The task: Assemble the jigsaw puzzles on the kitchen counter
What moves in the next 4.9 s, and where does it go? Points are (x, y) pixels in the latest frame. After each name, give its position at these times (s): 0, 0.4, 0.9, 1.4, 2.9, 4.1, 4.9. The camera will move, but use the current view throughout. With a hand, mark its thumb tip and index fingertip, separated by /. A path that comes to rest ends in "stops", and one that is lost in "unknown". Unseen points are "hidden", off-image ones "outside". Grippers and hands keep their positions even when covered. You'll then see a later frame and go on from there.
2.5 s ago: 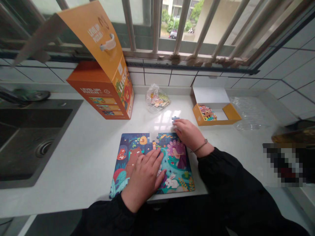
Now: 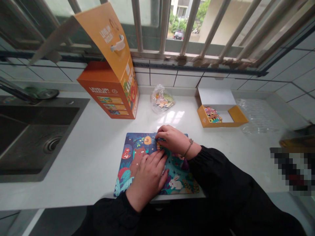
forest animal jigsaw puzzle: (156, 162) (156, 162) (156, 162) (156, 162) (167, 146) (168, 147) (168, 139)
clear plastic bag: (162, 99) (162, 99) (162, 99) (162, 99) (162, 99) (162, 99) (169, 83)
left hand: (166, 169)/(168, 156) (166, 170)/(168, 157) (162, 160)/(161, 144) (156, 169)/(155, 150) (126, 160)/(117, 143) (160, 169)/(160, 147) (179, 164)/(176, 141)
right hand: (159, 141)/(156, 140) (159, 142)/(157, 143) (172, 138)/(165, 135) (184, 191)/(182, 168) (203, 158)/(211, 143) (185, 143)/(187, 128) (185, 80)/(182, 81)

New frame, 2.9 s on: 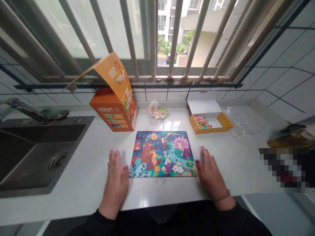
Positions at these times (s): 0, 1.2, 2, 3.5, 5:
forest animal jigsaw puzzle: (163, 153) (164, 153) (164, 146) (161, 121) (162, 123)
clear plastic bag: (158, 111) (158, 111) (161, 99) (185, 180) (166, 173)
left hand: (127, 167)/(119, 152) (158, 175)/(157, 154) (175, 169)/(171, 148) (171, 134)/(168, 122) (154, 176)/(155, 173)
right hand: (196, 162)/(202, 148) (179, 149)/(180, 136) (172, 97)/(170, 98) (200, 194)/(198, 190) (195, 181)/(191, 168)

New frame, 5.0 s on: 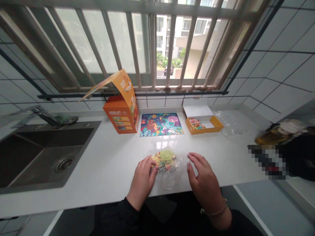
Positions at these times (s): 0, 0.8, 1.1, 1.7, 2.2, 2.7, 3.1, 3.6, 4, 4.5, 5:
clear plastic bag: (166, 166) (167, 162) (164, 157) (169, 155) (164, 149) (162, 147) (163, 145) (163, 135) (178, 130) (214, 119) (231, 111)
left hand: (156, 167)/(156, 166) (156, 152)/(155, 161) (150, 148)/(151, 154) (161, 147)/(158, 152) (161, 138)/(158, 140) (154, 146)/(157, 145) (153, 138)/(158, 139) (150, 137)/(153, 136) (169, 178)/(166, 155) (166, 174)/(167, 156) (165, 172)/(167, 155)
right hand: (189, 166)/(186, 157) (185, 170)/(180, 163) (184, 163)/(178, 160) (186, 162)/(181, 160) (172, 141)/(173, 131) (171, 138)/(168, 143) (175, 136)/(170, 140) (179, 131)/(173, 134) (194, 130)/(189, 132) (224, 127)/(224, 129) (244, 109)/(240, 110)

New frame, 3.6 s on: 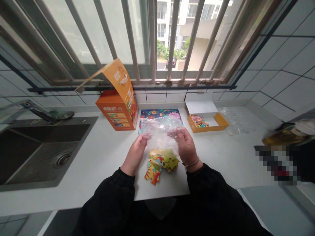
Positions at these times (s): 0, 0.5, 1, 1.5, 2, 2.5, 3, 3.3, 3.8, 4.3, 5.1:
clear plastic bag: (161, 136) (179, 130) (220, 117) (240, 108) (236, 115) stops
red and orange striped jigsaw piece: hidden hidden hidden hidden hidden hidden hidden hidden hidden (153, 179) (206, 154)
green and blue jigsaw piece: hidden hidden hidden hidden hidden hidden hidden hidden hidden (138, 168) (140, 162)
bunch of colourful jigsaw pieces: (154, 168) (154, 168) (154, 168) (154, 168) (154, 168) (153, 158) (148, 162) (146, 163) (144, 163) (151, 156) (151, 156)
bunch of green-backed jigsaw pieces: (170, 161) (170, 161) (170, 161) (170, 161) (170, 161) (170, 156) (189, 155) (197, 154) (196, 155) stops
left hand: (147, 137)/(152, 135) (168, 181)/(166, 156) (165, 175)/(167, 157) (164, 173)/(166, 156) (164, 171)/(163, 152) (154, 167)/(153, 154) (150, 171)/(143, 157) (141, 173)/(137, 162) (140, 172)/(135, 161) (155, 174)/(155, 177) (143, 164)/(142, 155)
right hand: (180, 131)/(173, 134) (197, 130)/(191, 131) (231, 127)/(231, 128) (255, 106)/(249, 107) (184, 153)/(183, 144) (169, 165)/(166, 155) (185, 157)/(185, 148) (192, 153)/(194, 146) (192, 153)/(196, 146) (175, 178)/(172, 170) (212, 150)/(209, 147)

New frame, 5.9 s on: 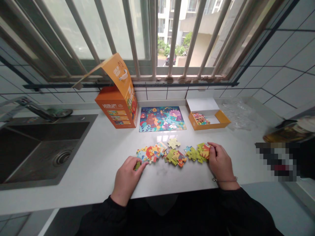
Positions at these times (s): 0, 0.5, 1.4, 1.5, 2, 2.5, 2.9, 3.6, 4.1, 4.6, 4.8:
red and orange striped jigsaw piece: (205, 152) (205, 151) (165, 180) stops
green and blue jigsaw piece: (138, 165) (141, 168) (152, 182) stops
green tree jigsaw piece: hidden hidden hidden hidden hidden hidden (178, 168) (181, 165) (178, 161) (139, 176) (136, 176)
left hand: (146, 162)/(142, 164) (138, 159)/(141, 156) (157, 162)/(155, 149) (158, 159)/(156, 147) (156, 159)/(155, 149) (156, 156)/(152, 143) (178, 177)/(177, 162) (184, 174)/(183, 168) (171, 156)/(173, 161) (138, 173)/(134, 175) (133, 173)/(128, 173)
right hand: (211, 147)/(208, 144) (213, 147)/(209, 144) (170, 163)/(169, 154) (169, 161)/(169, 148) (172, 156)/(174, 149) (183, 149)/(186, 145) (185, 148)/(186, 145) (196, 181)/(195, 173) (205, 166)/(203, 162) (214, 164)/(214, 160) (210, 156)/(209, 144)

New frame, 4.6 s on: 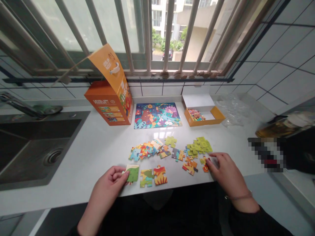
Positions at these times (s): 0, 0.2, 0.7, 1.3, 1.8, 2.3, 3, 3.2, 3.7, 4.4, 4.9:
green, brown and yellow jigsaw piece: hidden hidden hidden hidden (163, 162) (117, 154) stops
cream and green jigsaw piece: hidden hidden hidden hidden hidden hidden (153, 162) (127, 144) (125, 139) stops
yellow jigsaw piece: hidden hidden hidden hidden hidden (182, 159) (184, 155) (209, 148) (208, 151) (207, 154) hidden
pale green jigsaw piece: hidden hidden hidden hidden hidden hidden hidden hidden hidden (198, 135) (179, 136)
bunch of green-backed jigsaw pieces: (200, 146) (200, 146) (198, 148) (210, 135) (171, 164) hidden hidden hidden hidden hidden hidden
left hand: (132, 171)/(128, 173) (128, 171)/(122, 171) (127, 167)/(125, 166) (145, 174)/(145, 172) (166, 164)/(163, 166) (118, 154)/(112, 151) (153, 163)/(149, 169) (127, 146)/(127, 152) (121, 141)/(120, 140) (148, 154)/(149, 157) (163, 153)/(163, 153)
right hand: (208, 160)/(209, 155) (205, 152)/(204, 141) (198, 155)/(197, 140) (212, 136)/(209, 133) (171, 161)/(169, 155) (176, 157)/(177, 154) (186, 150)/(184, 150) (207, 144)/(209, 143) (188, 150)/(191, 139) (202, 133)/(198, 130) (186, 141)/(189, 139)

